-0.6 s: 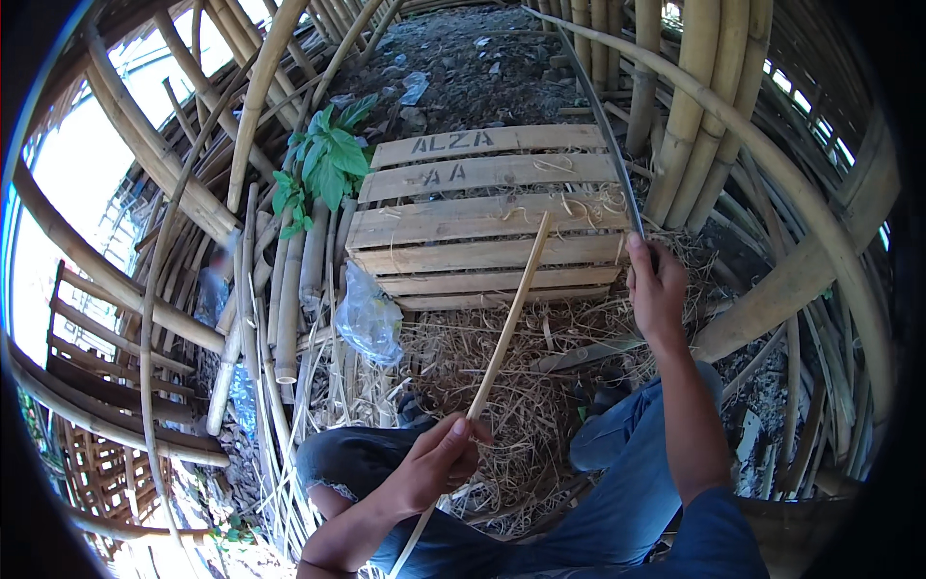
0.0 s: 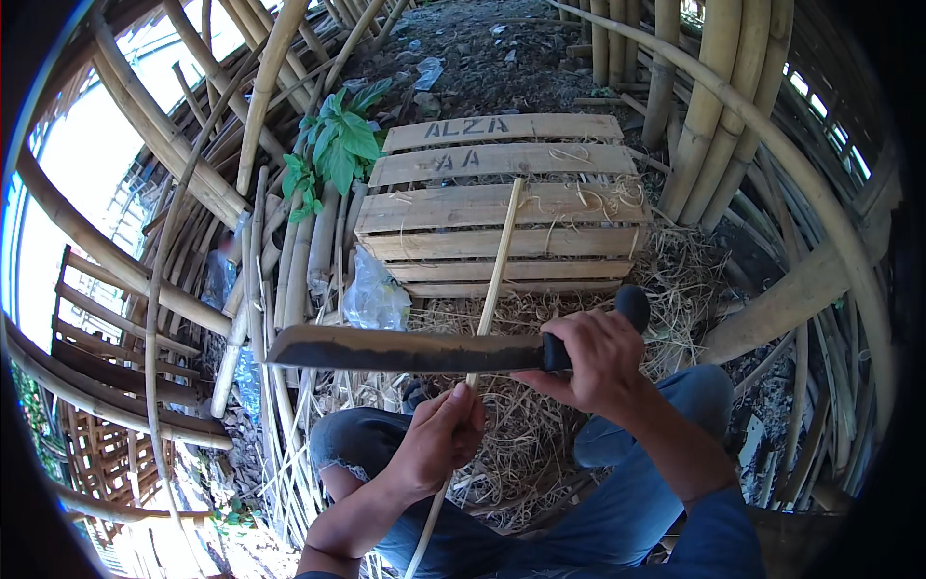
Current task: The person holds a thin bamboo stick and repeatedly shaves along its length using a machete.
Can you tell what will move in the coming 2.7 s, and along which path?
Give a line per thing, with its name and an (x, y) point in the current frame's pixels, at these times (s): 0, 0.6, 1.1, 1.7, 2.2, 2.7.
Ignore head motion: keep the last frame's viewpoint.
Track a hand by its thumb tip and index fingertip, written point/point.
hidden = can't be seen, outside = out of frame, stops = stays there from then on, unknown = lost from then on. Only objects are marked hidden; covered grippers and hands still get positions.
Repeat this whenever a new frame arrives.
machete with black handle: (456, 352) (443, 366) (436, 402) (471, 276) (481, 246) (469, 306)
thin bamboo stick: (472, 379) (479, 379) (489, 374) (498, 378) (502, 383) (510, 382)
left hand: (457, 382)/(480, 419) (458, 386)/(471, 433) (465, 400)/(477, 448) (473, 409)/(482, 459) (475, 416)/(481, 463) (478, 417)/(482, 469)
right hand: (520, 372)/(556, 329) (506, 381)/(572, 344) (503, 400)/(569, 355) (550, 309)/(608, 298) (560, 298)/(616, 290) (569, 309)/(627, 300)

